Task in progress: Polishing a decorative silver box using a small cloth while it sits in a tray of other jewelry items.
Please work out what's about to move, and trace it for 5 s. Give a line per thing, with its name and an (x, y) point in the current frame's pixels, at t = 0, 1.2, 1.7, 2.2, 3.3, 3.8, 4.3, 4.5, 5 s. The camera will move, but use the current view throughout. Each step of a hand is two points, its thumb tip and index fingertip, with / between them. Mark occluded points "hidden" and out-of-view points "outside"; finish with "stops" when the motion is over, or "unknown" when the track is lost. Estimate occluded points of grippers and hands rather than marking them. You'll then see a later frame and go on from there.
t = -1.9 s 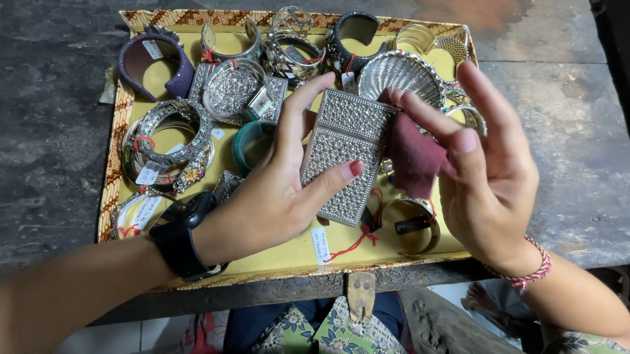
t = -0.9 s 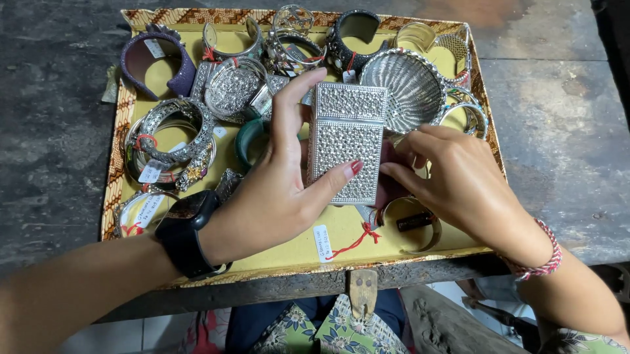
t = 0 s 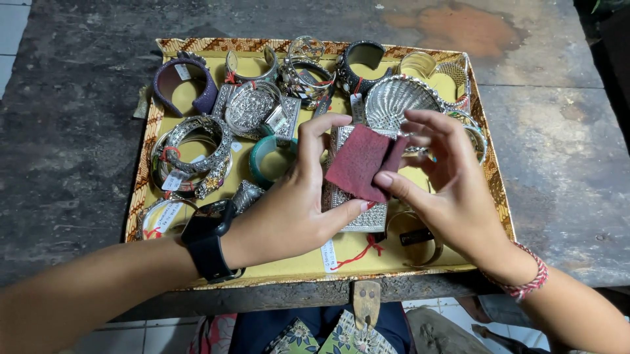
ornate rectangular silver box: (358, 179) (358, 186) (360, 192) (362, 187) (360, 191) (360, 185) (359, 187) (361, 201) (361, 206)
small maroon polishing cloth: (364, 163) (386, 155) (419, 174) (391, 189) (386, 174) (382, 175) (388, 173) (382, 186) (380, 192)
left hand: (366, 201)/(347, 125) (371, 209)/(353, 130) (367, 218)/(361, 137) (365, 213)/(355, 130) (370, 213)/(359, 133) (368, 206)/(358, 129) (368, 206)/(358, 130) (372, 229)/(369, 147) (372, 232)/(376, 157)
right hand: (383, 183)/(408, 116) (384, 181)/(396, 116) (410, 165)/(411, 150) (387, 181)/(395, 117) (390, 170)/(371, 143) (387, 177)/(374, 131) (393, 164)/(374, 133) (380, 181)/(392, 167) (378, 189)/(393, 174)

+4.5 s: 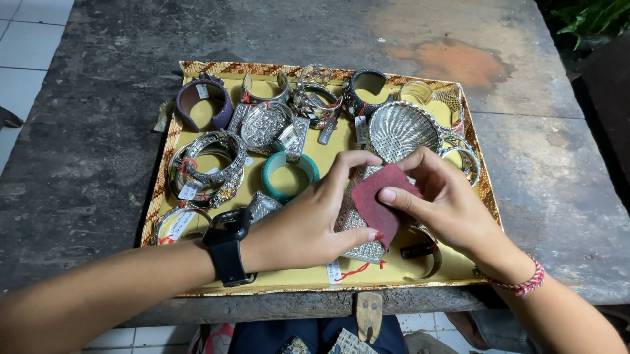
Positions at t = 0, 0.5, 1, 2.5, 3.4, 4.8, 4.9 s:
ornate rectangular silver box: (366, 212) (366, 217) (364, 213) (365, 172) (365, 193) (374, 227) (374, 228)
small maroon polishing cloth: (385, 200) (383, 205) (385, 198) (395, 204) (375, 222) (383, 221) (387, 214)
left hand: (377, 238)/(375, 163) (376, 241)/(381, 172) (376, 236)/(374, 162) (364, 203)/(352, 126) (376, 262)/(369, 147) (375, 288)/(398, 171) (373, 287)/(399, 172)
right hand: (383, 195)/(395, 183) (381, 203)/(395, 190) (385, 192)/(392, 180) (393, 193)/(402, 133) (389, 232)/(385, 152) (395, 207)/(408, 184) (398, 196)/(405, 187)

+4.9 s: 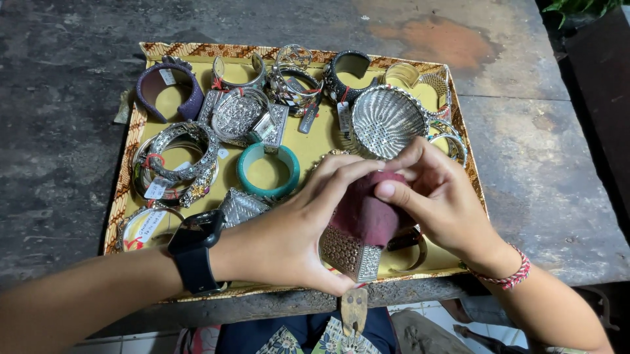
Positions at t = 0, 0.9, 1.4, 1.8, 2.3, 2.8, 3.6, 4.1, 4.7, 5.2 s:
ornate rectangular silver box: (356, 224) (348, 208) (349, 210) (352, 215) (352, 217) (358, 221) (367, 223) (359, 202) (356, 199) (360, 204)
small maroon polishing cloth: (371, 207) (429, 145) (365, 193) (361, 201) (362, 207) (371, 213) (375, 206) (364, 201) (362, 234) (363, 225)
left hand: (356, 287)/(382, 166) (355, 275)/(372, 151) (354, 261)/(360, 145) (349, 264)/(370, 154) (354, 266)/(375, 162) (358, 276)/(379, 166) (363, 279)/(388, 168) (370, 259)/(359, 144) (372, 274)/(361, 139) (379, 276)/(369, 145)
right hand: (382, 189)/(389, 178) (431, 136)/(420, 117) (377, 185)/(364, 161) (372, 196)/(355, 176) (371, 200)/(354, 182) (379, 203)/(356, 179) (364, 200)/(361, 183) (377, 202)/(370, 145) (383, 233)/(372, 145) (382, 217)/(360, 153)

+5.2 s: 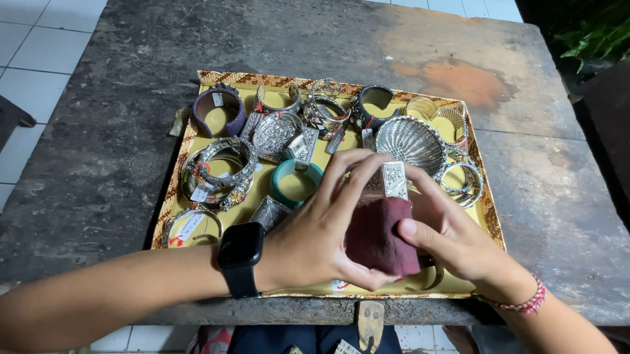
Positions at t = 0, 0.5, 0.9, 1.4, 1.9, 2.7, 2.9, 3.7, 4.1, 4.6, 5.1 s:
ornate rectangular silver box: (382, 214) (374, 214) (380, 204) (382, 209) (386, 211) (374, 199) (379, 203) (382, 205) (382, 209) (374, 202) (375, 206)
small maroon polishing cloth: (383, 235) (372, 235) (380, 226) (382, 221) (383, 220) (458, 177) (442, 176) (408, 178) (411, 186) (432, 175) (405, 201)
left hand: (397, 281)/(393, 161) (372, 269)/(377, 165) (375, 266)/(368, 154) (374, 267)/(366, 150) (372, 263)/(378, 157) (365, 249)/(367, 149) (366, 256)/(371, 148) (366, 258)/(378, 150) (368, 263)/(379, 154) (370, 217)/(369, 146) (373, 223)/(375, 169)
right hand: (402, 227)/(382, 172) (384, 225)/(374, 167) (393, 220)/(379, 161) (393, 212)/(387, 154) (408, 180)/(393, 164) (491, 168)/(481, 167) (449, 178)/(458, 167) (411, 185)/(437, 160) (403, 189)/(391, 167) (425, 174)/(408, 163) (413, 197)/(417, 187)

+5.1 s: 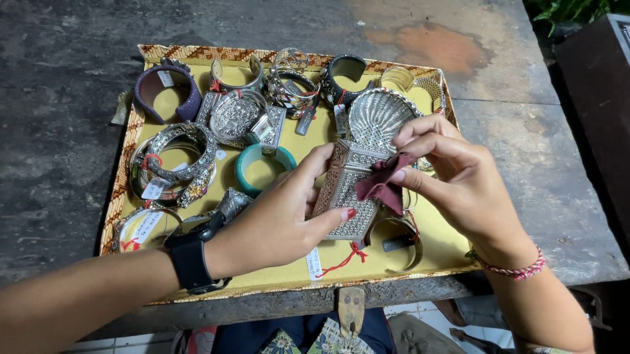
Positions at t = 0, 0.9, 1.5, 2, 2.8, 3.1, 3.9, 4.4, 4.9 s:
ornate rectangular silver box: (352, 191) (350, 198) (347, 188) (346, 160) (349, 183) (341, 176) (346, 201) (350, 202) (339, 183)
small maroon polishing cloth: (385, 184) (367, 196) (374, 181) (372, 192) (371, 203) (361, 213) (373, 195) (381, 211) (357, 187)
left hand: (351, 210)/(351, 149) (349, 218)/(347, 156) (343, 204)/(344, 139) (335, 182)/(324, 95) (335, 195)/(320, 111) (331, 184)/(315, 106) (365, 274)/(319, 130) (370, 272)/(336, 128) (367, 245)/(315, 123)
right hand: (393, 179)/(397, 168) (376, 187)/(392, 183) (387, 176)/(406, 170) (383, 193)/(400, 179) (378, 194)/(397, 186) (371, 199)/(386, 193) (380, 182)/(400, 181) (389, 199)/(367, 144) (376, 224)/(371, 149)

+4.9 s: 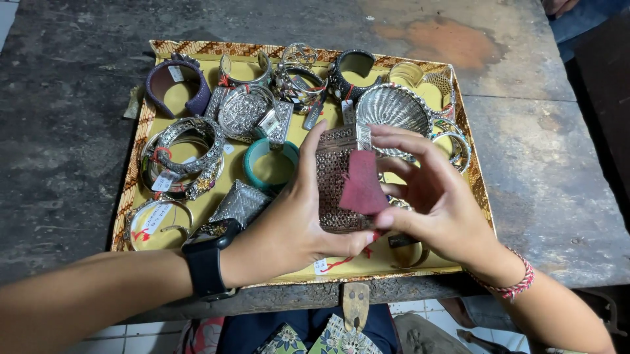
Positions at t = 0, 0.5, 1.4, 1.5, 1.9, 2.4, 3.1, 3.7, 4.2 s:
ornate rectangular silver box: (345, 179) (343, 178) (352, 198) (352, 198) (344, 193) (345, 188) (359, 214) (362, 220) (365, 224)
small maroon polishing cloth: (363, 184) (404, 161) (410, 147) (405, 142) (351, 177) (371, 161) (369, 173) (373, 178) (380, 182)
left hand: (372, 242)/(322, 119) (368, 228)/(324, 122) (367, 252)/(342, 135) (366, 250)/(340, 134) (359, 249)/(335, 133) (356, 241)/(335, 128) (369, 273)/(341, 151) (373, 282)/(340, 156) (373, 287)/(357, 158)
right hand: (382, 220)/(378, 146) (422, 167)/(399, 155) (426, 147)/(439, 136) (425, 146)/(440, 143) (378, 220)/(357, 191) (408, 162)/(402, 151) (390, 175)/(366, 152) (394, 177)/(372, 171) (398, 180)/(391, 189)

